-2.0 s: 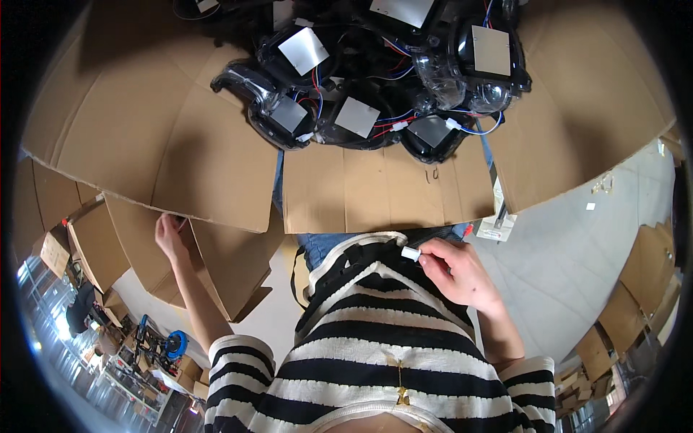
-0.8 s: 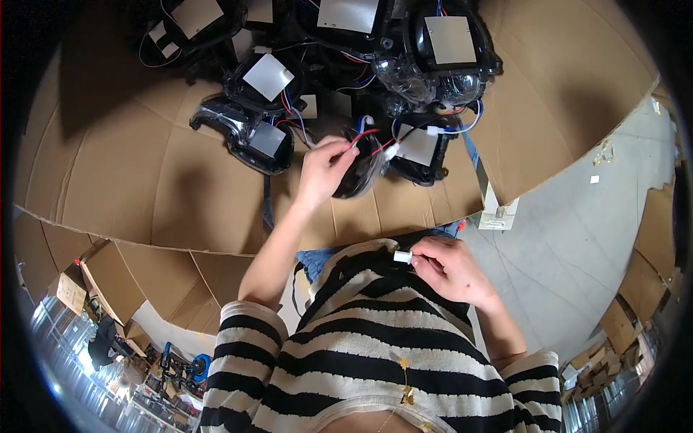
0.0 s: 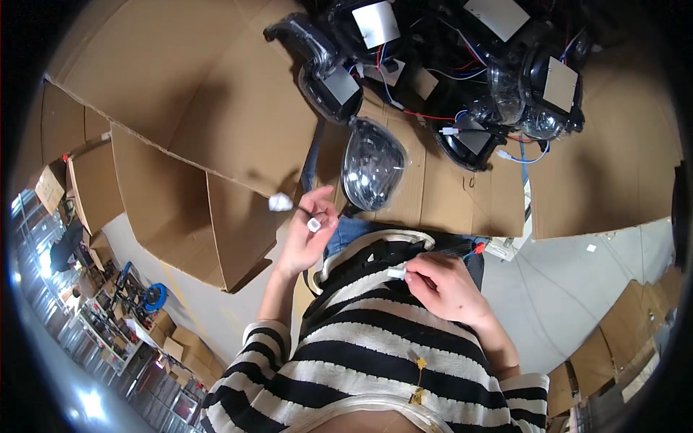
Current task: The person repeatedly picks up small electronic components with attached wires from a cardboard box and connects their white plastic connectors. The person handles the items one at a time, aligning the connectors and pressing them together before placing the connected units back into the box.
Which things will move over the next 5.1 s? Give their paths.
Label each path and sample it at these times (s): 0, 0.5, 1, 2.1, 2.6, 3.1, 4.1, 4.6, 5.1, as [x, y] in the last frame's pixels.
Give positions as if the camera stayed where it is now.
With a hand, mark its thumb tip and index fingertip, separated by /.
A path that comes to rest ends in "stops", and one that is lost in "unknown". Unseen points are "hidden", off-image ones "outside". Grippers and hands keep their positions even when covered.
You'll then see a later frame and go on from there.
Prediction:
white test plug with lead: [396, 273] [379, 267] [388, 266] [389, 266] [419, 263] [416, 275] [447, 257] [448, 256] [445, 249]
black wired headlamp: [374, 165] [362, 187] [368, 184] [373, 184] [372, 179] [379, 174] [374, 163] [181, 193] hidden
left hand: [331, 222]/[331, 193] [352, 264]/[353, 270] [366, 262]/[370, 267] [368, 257]/[367, 256] [366, 247]/[379, 235] [371, 257]/[387, 240] [219, 274]/[218, 243] [137, 195]/[138, 185] [361, 157]/[367, 136]
right hand: [410, 279]/[411, 273] [395, 272]/[395, 267] [397, 269]/[401, 265] [402, 269]/[406, 267] [431, 263]/[434, 258] [427, 277]/[430, 272] [458, 262]/[458, 262] [458, 261]/[459, 257] [460, 253]/[459, 251]

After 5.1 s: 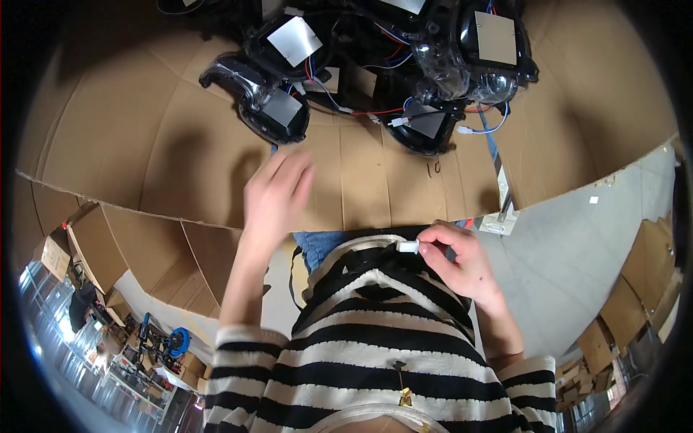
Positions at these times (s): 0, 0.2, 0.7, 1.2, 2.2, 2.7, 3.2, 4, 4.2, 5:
white test plug with lead: [407, 247] [417, 250] [410, 249] [402, 243] [400, 246] [400, 247] [405, 285] [410, 239] [411, 243] [536, 236]
black wired headlamp: [276, 113] [268, 113] [277, 126] [316, 164] [339, 143] [323, 101] [359, 186] [344, 178] [342, 176] [408, 154]
left hand: [306, 175]/[306, 154] [297, 112]/[294, 100] [303, 101]/[300, 92] [317, 130]/[312, 123] [317, 119]/[310, 118] [293, 112]/[298, 103] [332, 167]/[340, 142] [361, 229]/[381, 195] [362, 231]/[380, 197] [513, 220]/[516, 208]
right hand: [424, 248]/[423, 245] [431, 252]/[430, 250] [423, 251]/[424, 248] [417, 246]/[416, 244] [414, 249]/[415, 246] [415, 251]/[415, 247] [423, 285]/[424, 279] [423, 246]/[428, 242] [427, 248]/[434, 247] [536, 247]/[537, 249]

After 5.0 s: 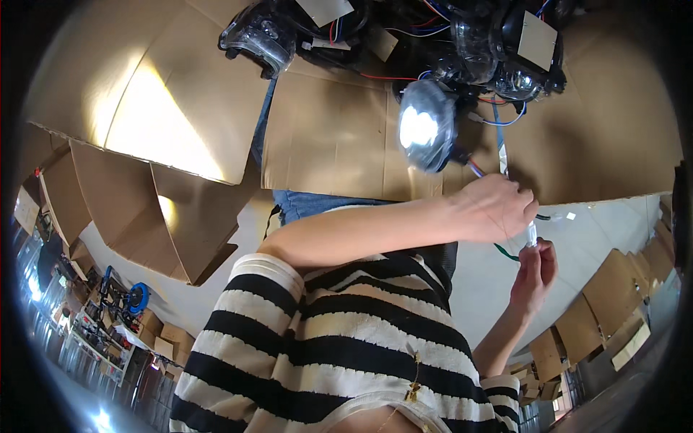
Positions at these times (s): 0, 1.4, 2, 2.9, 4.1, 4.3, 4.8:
white test plug with lead: [532, 238] [512, 262] [532, 249] [470, 242] [442, 236] [434, 238] [387, 257]
black wired headlamp: [428, 126] [423, 118] [393, 118] [130, 176] hidden hidden hidden
black wired headlamp: [325, 13] [325, 13] [325, 13] [325, 13] [361, 73] [375, 108] [376, 151]
left hand: [516, 217]/[521, 206] [449, 202]/[471, 202] [498, 225]/[511, 223] [83, 168]/[82, 161] [333, 45]/[334, 45] [346, 86]/[356, 93] [328, 179]/[364, 169]
right hand: [530, 249]/[530, 251] [517, 269]/[521, 267] [535, 255]/[536, 258] [478, 248]/[482, 247] [456, 242]/[459, 237] [448, 244]/[453, 240] [404, 260]/[409, 256]

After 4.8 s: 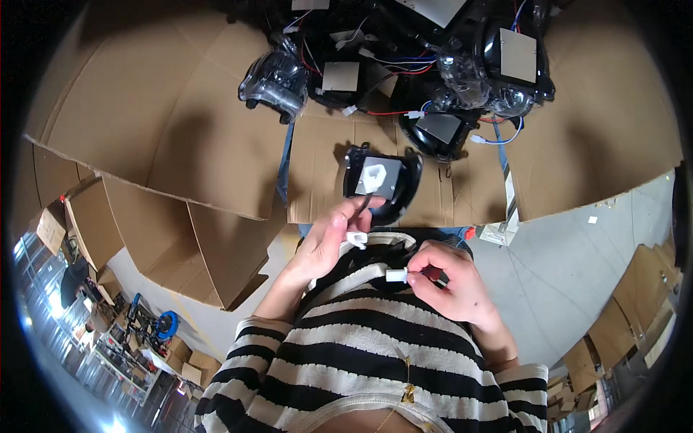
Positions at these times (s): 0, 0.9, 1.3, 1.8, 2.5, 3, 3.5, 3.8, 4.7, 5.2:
white test plug with lead: [396, 276] [384, 259] [389, 247] [397, 222] [445, 258] [434, 259] [444, 213] [454, 190] [629, 218] hidden
black wired headlamp: [381, 184] [371, 189] [367, 178] [366, 163] [363, 166] [367, 169] [367, 162] [370, 156] [150, 244] hidden
large open cardboard box: [390, 81] [390, 81] [390, 81] [390, 81] [390, 81] [390, 81] [390, 81] [390, 81] [390, 81] outside
left hand: [340, 212]/[374, 201] [356, 262]/[352, 262] [362, 244]/[371, 237] [377, 213]/[385, 210] [362, 235]/[374, 230] [358, 244]/[357, 248] [358, 197]/[362, 207] [371, 182]/[369, 199] [79, 269]/[80, 261] [149, 173]/[161, 150]
right hand: [412, 278]/[416, 273] [400, 264]/[407, 252] [408, 251]/[418, 244] [409, 230]/[416, 225] [460, 256]/[464, 250] [452, 257]/[458, 254] [462, 217]/[467, 216] [467, 197]/[469, 195] [626, 240]/[631, 223] [600, 160]/[597, 166]

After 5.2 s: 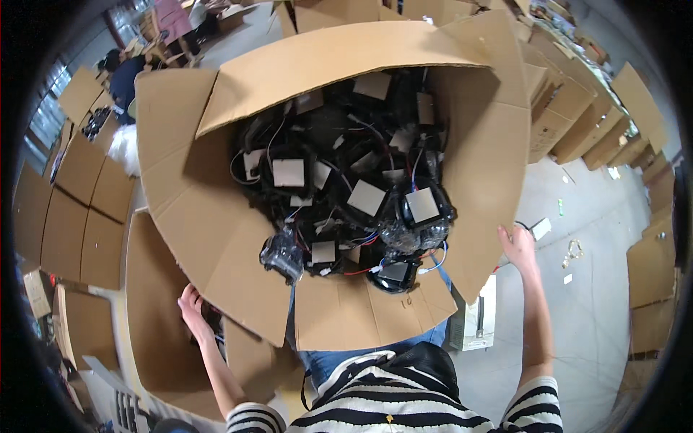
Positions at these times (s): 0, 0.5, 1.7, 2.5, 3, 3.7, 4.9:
white test plug with lead: hidden hidden hidden [508, 305] [417, 360] [372, 355] [424, 341]
black wired headlamp: hidden hidden [430, 108] [408, 116] [366, 305] [355, 317] [351, 322]
large open cardboard box: [346, 179] [346, 202] [371, 152] [357, 259] stops
left hand: [186, 297]/[195, 286] [192, 247]/[190, 245] outside [461, 44]/[462, 56] [386, 304]/[396, 308] [345, 354]/[348, 341] [380, 333]/[378, 330]
right hand: [499, 230]/[503, 235] [489, 197]/[498, 208] [491, 247]/[497, 253] [511, 318]/[511, 303] [429, 361]/[422, 353] [381, 353]/[379, 353] [432, 341]/[434, 339]

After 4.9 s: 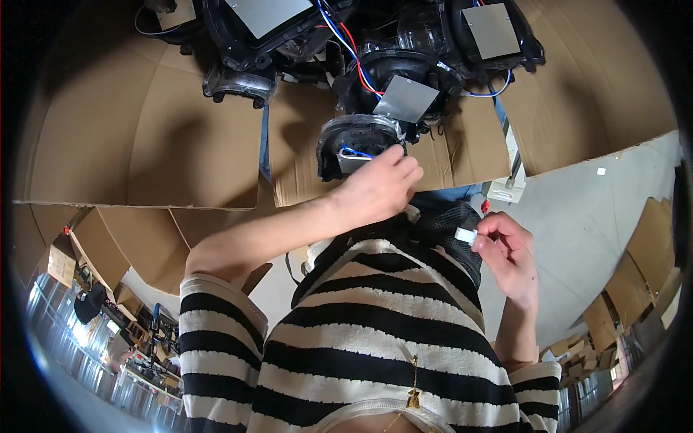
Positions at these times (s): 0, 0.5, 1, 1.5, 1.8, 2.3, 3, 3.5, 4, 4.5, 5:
white test plug with lead: [466, 235] [465, 243] [452, 271] [440, 285] [440, 285] [435, 281] [415, 276] [437, 263] [420, 254] [419, 247] [414, 248]
black wired headlamp: [358, 148] [355, 117] [359, 164] [362, 148] [361, 148] [361, 148] [360, 147] [337, 177] [158, 217] hidden hidden
black wired headlamp: [403, 95] [403, 95] [403, 95] [403, 95] [403, 95] [403, 95] [403, 95] [403, 95] [403, 95] [403, 95] [373, 110]
left hand: [399, 185]/[397, 182] [331, 192]/[333, 168] [363, 267]/[372, 255] [392, 278]/[403, 269] [381, 276]/[386, 273] [387, 268]/[381, 269] [395, 257]/[390, 267] [174, 325]/[192, 333] [124, 242]/[131, 234] [346, 73]/[336, 67] [360, 129]/[377, 104]
right hand: [477, 240]/[480, 239] [477, 247]/[478, 245] [456, 273]/[458, 267] [454, 284]/[456, 279] [453, 283]/[460, 277] [449, 280]/[457, 275] [436, 275]/[444, 269] [451, 263]/[457, 258] [439, 258]/[443, 255] [434, 253]/[437, 248] [433, 253]/[435, 248]

